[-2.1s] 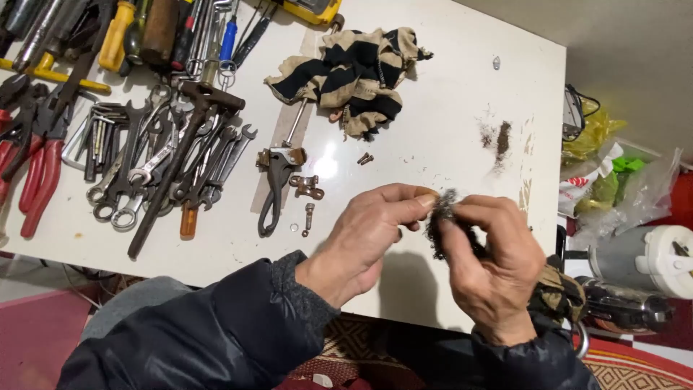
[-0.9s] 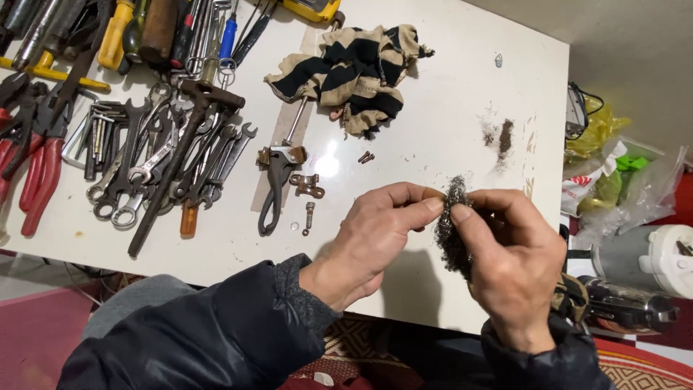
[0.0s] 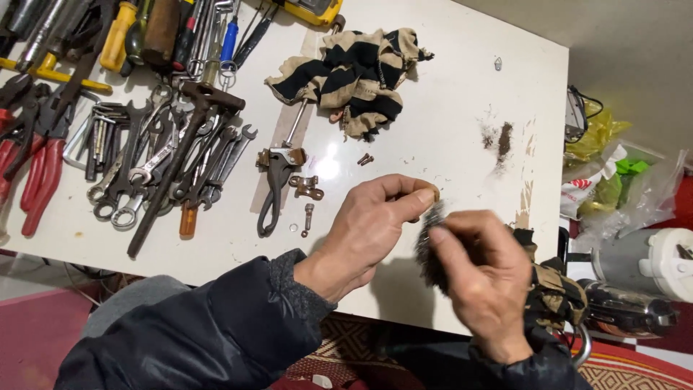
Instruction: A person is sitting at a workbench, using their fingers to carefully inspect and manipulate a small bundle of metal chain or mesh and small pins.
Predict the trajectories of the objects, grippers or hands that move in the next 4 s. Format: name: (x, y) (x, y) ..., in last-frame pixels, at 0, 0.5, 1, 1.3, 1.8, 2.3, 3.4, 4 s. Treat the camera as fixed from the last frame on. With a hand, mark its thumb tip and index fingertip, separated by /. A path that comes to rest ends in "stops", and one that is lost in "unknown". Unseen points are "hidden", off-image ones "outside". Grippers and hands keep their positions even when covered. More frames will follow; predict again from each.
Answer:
steel wool scourer: (431, 249) (442, 232) (449, 237) (444, 235) (450, 236) (441, 238) (446, 231) (454, 230)
left hand: (430, 194)/(435, 196) (433, 206)/(439, 209) (427, 206)/(429, 205) (436, 208)/(442, 213) (433, 202)/(439, 204) (435, 209)/(441, 199) (434, 204)/(441, 197) (434, 203)/(433, 189)
right hand: (438, 235)/(441, 230) (452, 218)/(454, 212) (459, 222)/(468, 210) (453, 217)/(457, 212) (460, 220)/(468, 207) (452, 225)/(458, 207) (456, 220)/(465, 200) (461, 215)/(466, 202)

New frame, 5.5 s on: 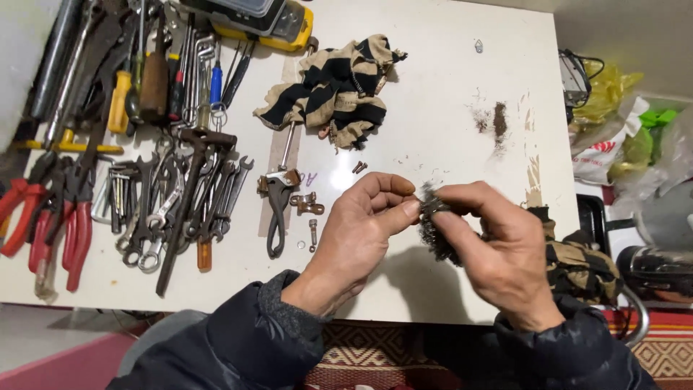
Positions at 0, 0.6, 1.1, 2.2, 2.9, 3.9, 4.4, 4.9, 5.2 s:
steel wool scourer: (434, 225) (442, 227) (437, 227) (441, 231) (444, 253) (437, 234) (437, 250) (424, 221) (441, 251)
left hand: (418, 206)/(414, 192) (418, 206)/(414, 194) (417, 203)/(423, 191) (425, 209)/(424, 200) (429, 212)/(429, 207) (418, 211)/(425, 203) (426, 221)/(427, 216) (417, 228)/(418, 222) (420, 214)/(423, 214)
right hand: (440, 215)/(436, 200) (451, 221)/(441, 208) (440, 217)/(439, 198) (442, 216)/(440, 206) (437, 218)/(434, 218) (438, 218)/(437, 207) (436, 227)/(434, 224) (428, 226)/(429, 221) (432, 220)/(427, 217)

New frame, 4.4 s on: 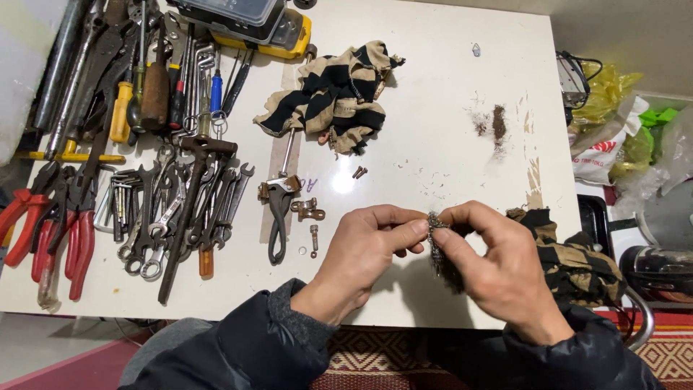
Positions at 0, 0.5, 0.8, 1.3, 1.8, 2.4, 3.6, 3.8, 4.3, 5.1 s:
steel wool scourer: (442, 255) (427, 226) (446, 255) (446, 231) (447, 234) (439, 236) (448, 241) (445, 243) (443, 239) (441, 235)
left hand: (429, 226)/(430, 221) (421, 233)/(421, 227) (423, 219)/(426, 219) (423, 220)/(425, 220) (421, 217)/(426, 217) (424, 216)/(426, 215) (422, 214)/(430, 206) (428, 223)/(431, 209) (420, 216)/(421, 198) (425, 220)/(423, 199)
right hand: (440, 232)/(438, 228) (431, 231)/(432, 226) (436, 224)/(431, 221) (443, 222)/(443, 212) (450, 216)/(446, 210) (445, 215)/(438, 208) (452, 212)/(450, 205) (444, 217)/(444, 209) (447, 221)/(446, 209) (446, 212)/(444, 205)

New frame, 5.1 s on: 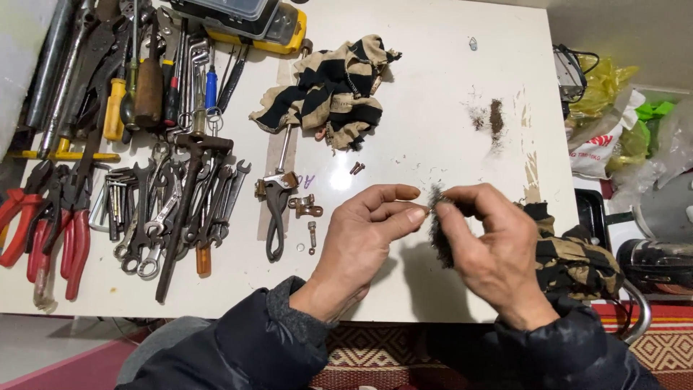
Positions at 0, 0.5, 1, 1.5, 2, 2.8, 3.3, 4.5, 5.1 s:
left hand: (423, 215)/(421, 193) (423, 213)/(420, 195) (424, 217)/(426, 200) (423, 215)/(421, 192) (421, 212)/(420, 193) (424, 214)/(424, 197) (420, 210)/(423, 192) (413, 204)/(422, 206) (420, 205)/(422, 209)
right hand: (444, 205)/(442, 199) (437, 218)/(436, 209) (444, 202)/(445, 198) (441, 219)/(438, 213) (435, 217)/(436, 206) (441, 213)/(440, 204) (455, 204)/(455, 195) (448, 205)/(450, 196) (440, 213)/(442, 205)

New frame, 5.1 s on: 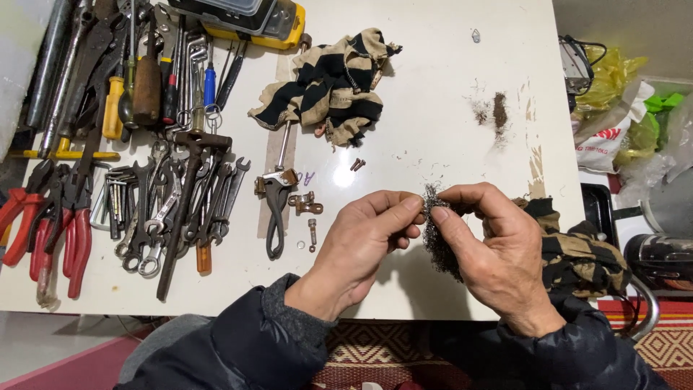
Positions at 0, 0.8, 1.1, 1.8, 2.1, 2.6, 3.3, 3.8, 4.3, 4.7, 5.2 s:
steel wool scourer: (439, 236) (438, 237) (451, 235) (435, 235) (436, 239) (435, 257) (430, 241) (423, 246) (437, 262) (434, 231) (426, 248)
left hand: (420, 202)/(422, 206) (421, 206)/(424, 209) (420, 203)/(421, 207) (419, 209)/(427, 204) (423, 210)/(427, 209) (415, 210)/(421, 212) (412, 200)/(415, 216) (410, 208)/(415, 218) (414, 213)/(418, 217) (417, 203)/(412, 222) (414, 206)/(417, 214)
right hand: (440, 211)/(442, 202) (441, 214)/(441, 203) (453, 208)/(453, 196) (441, 214)/(441, 203) (441, 219)/(439, 211) (432, 216)/(429, 209) (435, 219)/(431, 208) (425, 222)/(423, 214) (432, 221)/(427, 215) (440, 215)/(437, 204) (431, 221)/(430, 216)

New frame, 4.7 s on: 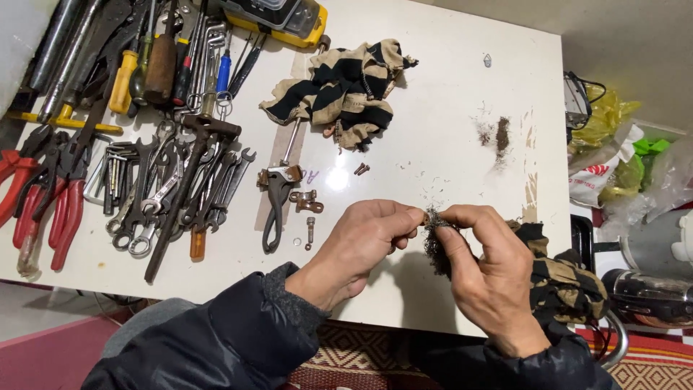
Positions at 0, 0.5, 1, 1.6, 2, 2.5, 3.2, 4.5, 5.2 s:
steel wool scourer: (436, 243) (425, 259) (427, 259) (430, 266) (418, 240) (437, 249) (411, 238) (439, 249) (452, 243)
left hand: (423, 214)/(417, 232) (419, 217)/(419, 225) (420, 216)/(423, 221) (422, 220)/(424, 226) (410, 234)/(400, 240) (409, 212)/(414, 211) (404, 231)/(382, 240) (422, 213)/(424, 223) (382, 213)/(385, 212)
right hand: (445, 228)/(442, 217) (434, 233)/(432, 229) (433, 235)/(433, 225) (432, 233)/(433, 226) (427, 235)/(424, 233) (444, 223)/(442, 213) (419, 235)/(415, 231) (447, 221)/(450, 207) (463, 220)/(467, 205)

